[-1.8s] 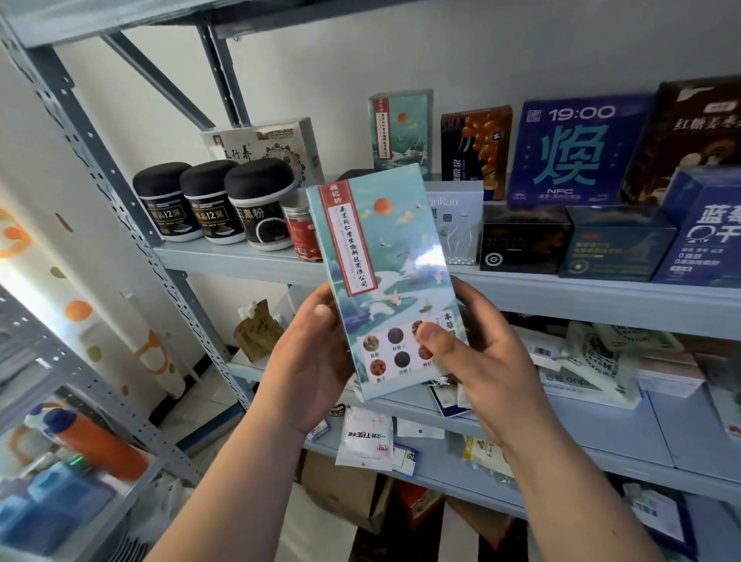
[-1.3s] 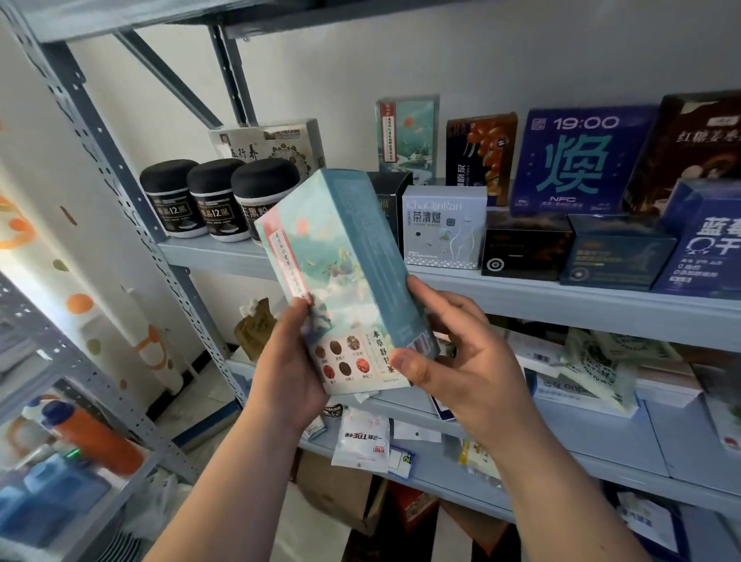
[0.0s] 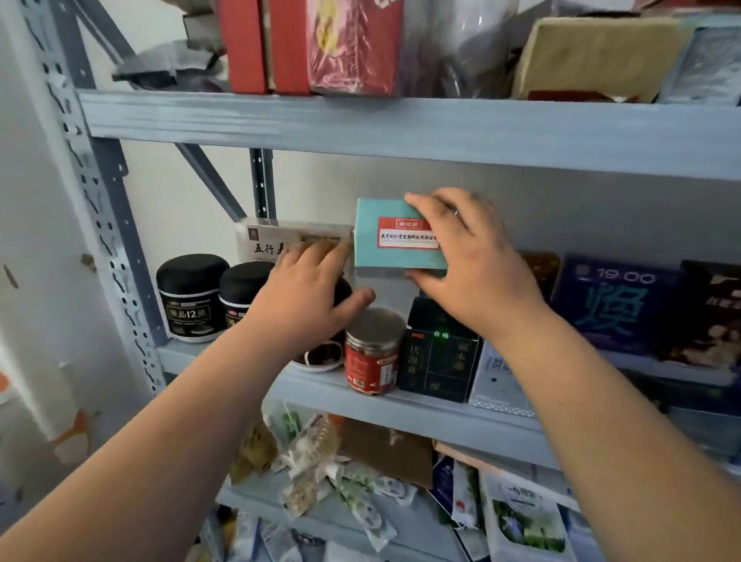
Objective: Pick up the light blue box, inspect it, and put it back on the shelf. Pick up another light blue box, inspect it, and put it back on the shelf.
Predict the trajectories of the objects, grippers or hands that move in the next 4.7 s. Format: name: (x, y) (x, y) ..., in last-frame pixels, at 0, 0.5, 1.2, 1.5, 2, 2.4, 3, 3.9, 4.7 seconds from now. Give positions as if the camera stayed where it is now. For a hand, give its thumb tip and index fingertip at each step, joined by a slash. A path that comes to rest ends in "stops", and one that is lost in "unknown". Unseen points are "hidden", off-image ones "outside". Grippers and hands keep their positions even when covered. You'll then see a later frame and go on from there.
light blue illustrated tea box: (399, 246) (384, 260) stops
light blue illustrated tea box: (449, 271) (449, 271) (449, 271) (449, 271) (460, 274) (480, 261) (521, 289) (377, 446) (323, 477)
left hand: (370, 288)/(348, 237) (358, 292)/(345, 270) (391, 221)/(385, 201) (460, 238)/(459, 203) (472, 273)/(481, 226) (486, 284)/(500, 215) (524, 346)/(448, 208) (322, 505)/(328, 449) outside/(315, 486)
right hand: (413, 273)/(419, 194) (380, 257)/(392, 209) (394, 245)/(409, 192) (452, 265)/(469, 207) (524, 289)/(530, 233) (530, 297)/(553, 219) (531, 371)/(549, 288) (412, 486)/(410, 444) (357, 521)/(343, 481)

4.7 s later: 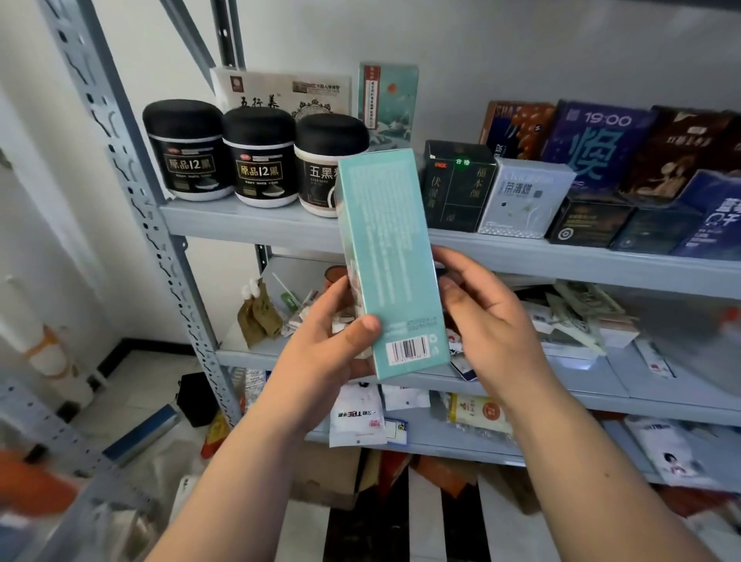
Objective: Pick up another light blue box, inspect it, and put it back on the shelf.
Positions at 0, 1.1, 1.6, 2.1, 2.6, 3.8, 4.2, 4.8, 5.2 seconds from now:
light blue illustrated tea box: (391, 263) (382, 268) (382, 290) (359, 289) (358, 319) (394, 307) (378, 302) (416, 259) (512, 102)
left hand: (390, 317)/(379, 279) (349, 310)/(358, 296) (350, 369)/(358, 301) (341, 330)/(346, 301) (354, 348)/(366, 322) (389, 367)/(365, 293) (356, 339)/(362, 296) (387, 307)/(370, 251) (421, 155)/(419, 52)
right hand: (438, 275)/(426, 243) (427, 314)/(433, 280) (425, 348)/(426, 296) (390, 325)/(391, 274) (387, 321)/(379, 282) (418, 347)/(422, 294) (416, 331)/(438, 257) (458, 253)/(491, 176) (522, 154)/outside

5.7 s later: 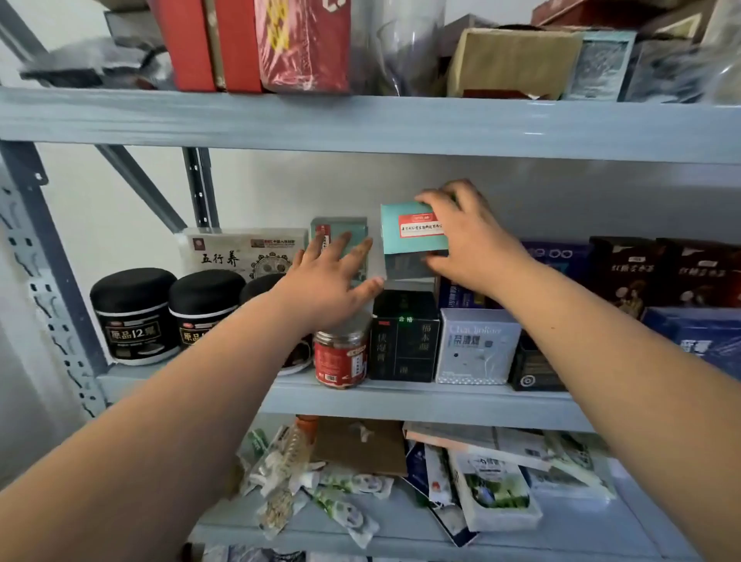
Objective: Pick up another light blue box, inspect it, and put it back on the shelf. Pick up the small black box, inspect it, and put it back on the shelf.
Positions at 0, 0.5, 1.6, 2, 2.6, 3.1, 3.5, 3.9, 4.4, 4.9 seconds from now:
light blue illustrated tea box: (417, 241) (404, 255) (394, 252) stops
small black box: (537, 366) (537, 366) (537, 366) (537, 366) (577, 355) (613, 423) (555, 440) (564, 470) (648, 476) (692, 497)
left hand: (381, 276)/(367, 231) (388, 256)/(376, 219) (531, 364)/(521, 298) (568, 368)/(576, 303) (573, 366)/(581, 313) (624, 411)/(600, 358) (537, 488)/(520, 401) (557, 518)/(521, 430) (636, 473)/(591, 455) (732, 543)/(652, 507)
right hand: (429, 258)/(421, 195) (399, 251)/(396, 225) (535, 346)/(546, 269) (581, 402)/(591, 329) (592, 411)/(606, 340) (636, 444)/(620, 373) (579, 467)/(566, 416) (569, 532)/(582, 455) (687, 522)/(639, 452) (738, 495)/(706, 471)

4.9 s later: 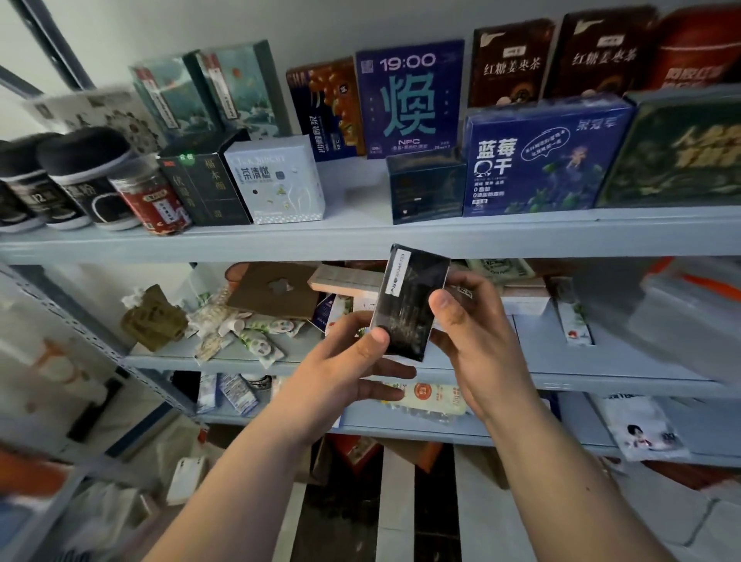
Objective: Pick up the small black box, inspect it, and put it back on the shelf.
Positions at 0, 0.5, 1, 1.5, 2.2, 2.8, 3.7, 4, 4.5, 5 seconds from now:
small black box: (410, 301) (417, 293) (434, 317) (409, 310) (418, 299) (405, 301) (407, 308) (400, 306) (384, 305) (345, 262)
left hand: (387, 330)/(391, 315) (428, 352)/(412, 315) (442, 338)/(423, 279) (374, 336)/(402, 288) (375, 320)/(388, 276) (357, 276)/(374, 280) (407, 302)/(390, 280) (408, 316)/(386, 272) (339, 297)/(379, 282) (303, 249)/(327, 240)
right hand: (421, 292)/(436, 279) (444, 335)/(452, 262) (440, 366)/(462, 262) (432, 345)/(459, 273) (453, 337)/(478, 298) (454, 319)/(457, 272) (430, 350)/(431, 277) (426, 353)/(422, 287) (404, 329)/(432, 245) (347, 284)/(341, 214)

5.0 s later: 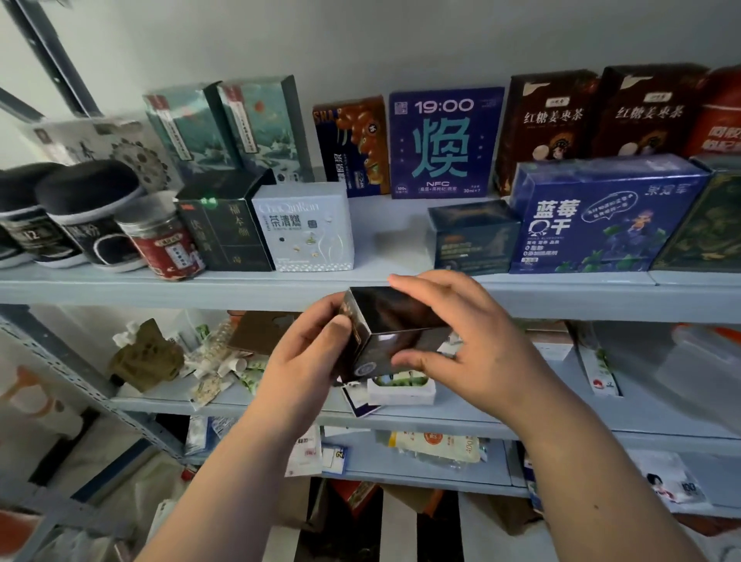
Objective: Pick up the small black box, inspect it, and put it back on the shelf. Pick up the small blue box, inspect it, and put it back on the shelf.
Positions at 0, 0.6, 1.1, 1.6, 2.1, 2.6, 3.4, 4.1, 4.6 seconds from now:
small black box: (391, 330) (383, 247) (378, 236) stops
small dark blue box: (472, 238) (472, 238) (472, 238) (472, 238) (485, 227) (469, 298) (324, 385) (274, 368) (245, 351)
left hand: (346, 317)/(370, 304) (319, 270)/(318, 199) (312, 265)/(312, 197) (429, 249)/(431, 195) (475, 245)/(468, 200) (478, 288)/(458, 256) (290, 414)/(287, 335) (243, 411)/(229, 322) (227, 387)/(194, 323)
right hand: (394, 357)/(390, 279) (386, 267)/(391, 216) (373, 250)/(384, 200) (447, 299)/(472, 223) (508, 310)/(522, 239) (488, 327)/(510, 254) (362, 419)/(364, 378) (310, 396)/(320, 353) (263, 421)/(279, 341)

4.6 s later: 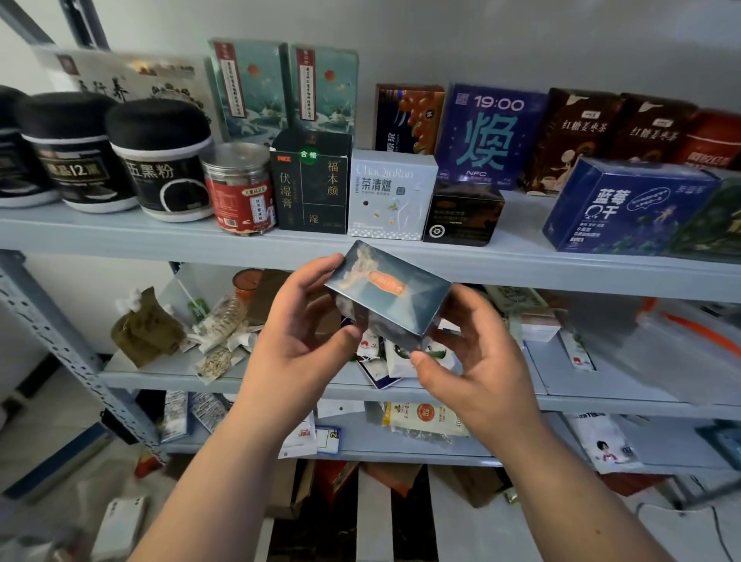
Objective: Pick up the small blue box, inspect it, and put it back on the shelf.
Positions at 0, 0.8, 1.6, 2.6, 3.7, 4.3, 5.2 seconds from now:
small dark blue box: (388, 293) (382, 314) (400, 331) (403, 341) (558, 238) (528, 216) hidden
left hand: (359, 329)/(342, 264) (362, 318)/(354, 293) (360, 327)/(377, 322) (390, 344)/(427, 337) (516, 262)/(504, 201) (485, 267)/(476, 198) (445, 225)/(437, 154)
right hand: (413, 354)/(434, 281) (409, 356)/(407, 293) (398, 370)/(434, 277) (400, 389)/(449, 273) (541, 264)/(550, 215) (532, 242)/(532, 197) (474, 197)/(486, 132)

